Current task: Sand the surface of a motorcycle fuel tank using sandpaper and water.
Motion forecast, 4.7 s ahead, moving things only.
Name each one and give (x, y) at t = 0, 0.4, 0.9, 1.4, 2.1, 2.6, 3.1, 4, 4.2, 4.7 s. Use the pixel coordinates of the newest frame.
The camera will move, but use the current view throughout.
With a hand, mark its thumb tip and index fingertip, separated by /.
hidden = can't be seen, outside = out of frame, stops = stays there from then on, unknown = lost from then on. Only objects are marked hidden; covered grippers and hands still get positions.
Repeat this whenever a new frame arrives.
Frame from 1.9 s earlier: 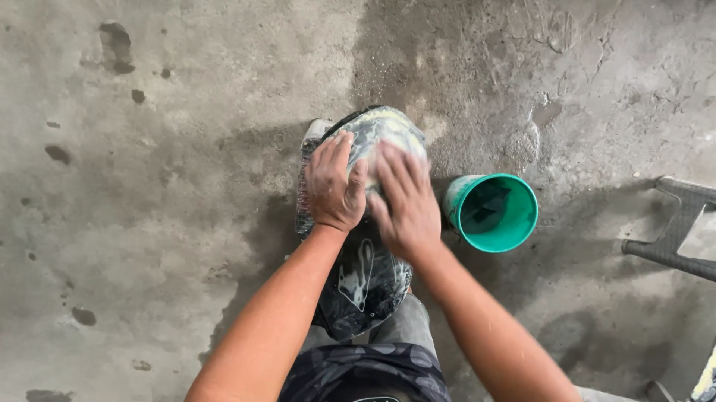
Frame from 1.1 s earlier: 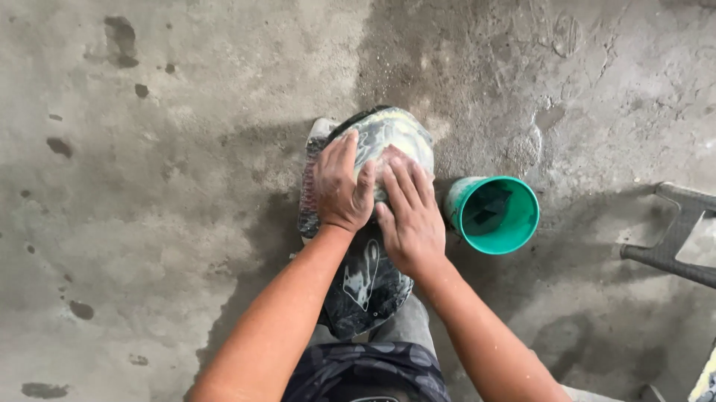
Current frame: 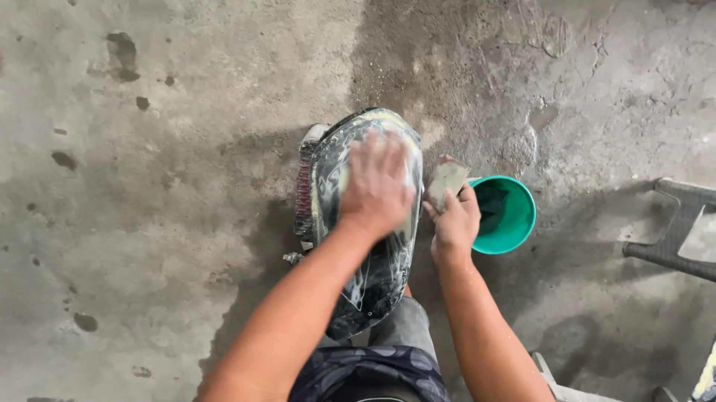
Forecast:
sandpaper-wrapped sanding block: (446, 182) (484, 179) (376, 197) (386, 158) (389, 183) (382, 167) (389, 126) (382, 136) (375, 190) (393, 132)
left hand: (410, 182)/(399, 139) (375, 157)/(357, 124) (361, 160)/(349, 132) (367, 170)/(344, 132) (369, 170)/(343, 133) (367, 171)/(345, 134) (363, 173)/(337, 132) (361, 173)/(337, 131) (361, 173)/(338, 131) (366, 177)/(341, 133)
right hand: (449, 190)/(450, 174) (481, 190)/(485, 170) (366, 228)/(381, 189) (374, 198)/(384, 159) (366, 217)/(389, 175) (372, 202)/(381, 162) (374, 163)/(384, 126) (368, 170)/(381, 132) (372, 214)/(376, 177) (383, 166)/(389, 131)

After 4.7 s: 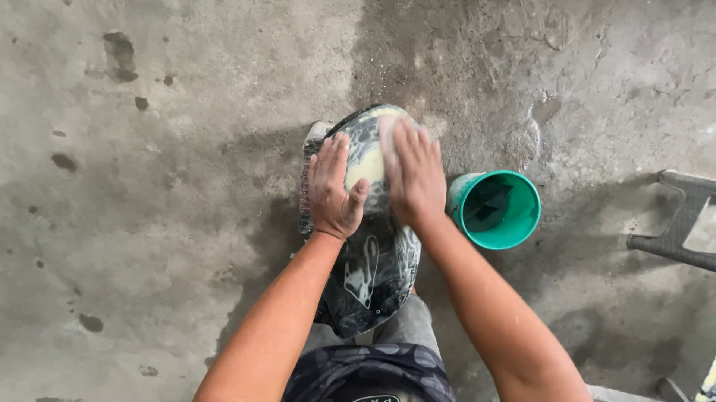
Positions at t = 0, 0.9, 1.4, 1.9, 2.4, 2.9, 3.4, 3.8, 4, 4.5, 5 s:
sandpaper-wrapped sanding block: (395, 136) (387, 136) (380, 150) (377, 193) (372, 199) (387, 173) (413, 212) (445, 211) (451, 205) (467, 201) (471, 218)
black motorcycle fuel tank with filler patches: (366, 221) (366, 223) (365, 225) (363, 220) (364, 221) (363, 223) (360, 226) (361, 229) (360, 231) (381, 217) (391, 212)
left hand: (369, 183)/(342, 139) (369, 183)/(342, 138) (365, 183)/(338, 135) (364, 183)/(338, 137) (367, 183)/(341, 137) (370, 186)/(344, 139) (384, 177)/(361, 130) (396, 282)/(409, 257) (392, 178)/(382, 136) (401, 205)/(415, 161) (403, 193)/(410, 151)
right hand: (385, 171)/(391, 135) (378, 157)/(387, 125) (373, 183)/(375, 148) (365, 228)/(361, 193) (372, 229)/(367, 201) (383, 200)/(386, 171) (402, 227)/(422, 202) (463, 220)/(450, 212) (468, 212)/(456, 201) (483, 215)/(474, 200) (480, 238)/(480, 221)

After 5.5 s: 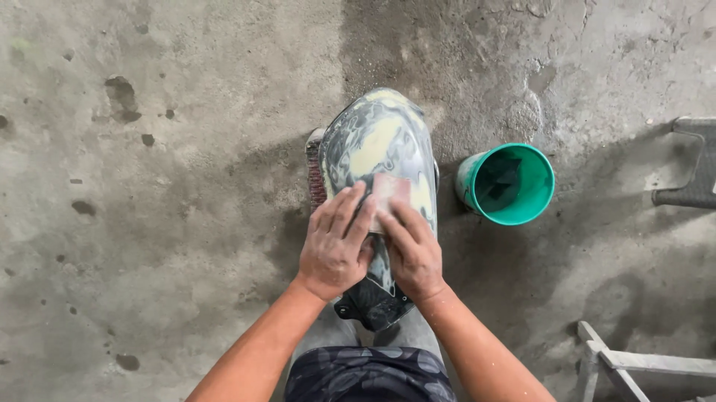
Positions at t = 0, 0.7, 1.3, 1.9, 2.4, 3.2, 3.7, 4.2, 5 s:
sandpaper-wrapped sanding block: (389, 200) (303, 192) (372, 187) (368, 185) (374, 170) (371, 176) (371, 195) (366, 190) (382, 148)
left hand: (373, 234)/(372, 195) (300, 194)/(297, 181) (367, 219)/(382, 188) (396, 240)/(381, 177) (400, 221)/(383, 161) (399, 224)/(387, 163) (395, 240)/(385, 179) (391, 238)/(380, 179) (404, 203)/(396, 139)
right hand: (389, 235)/(384, 215) (336, 231)/(333, 189) (373, 216)/(432, 168) (359, 224)/(416, 172) (379, 216)/(417, 173) (358, 221)/(413, 175) (357, 222)/(410, 175) (349, 227)/(409, 177) (348, 233)/(408, 178)

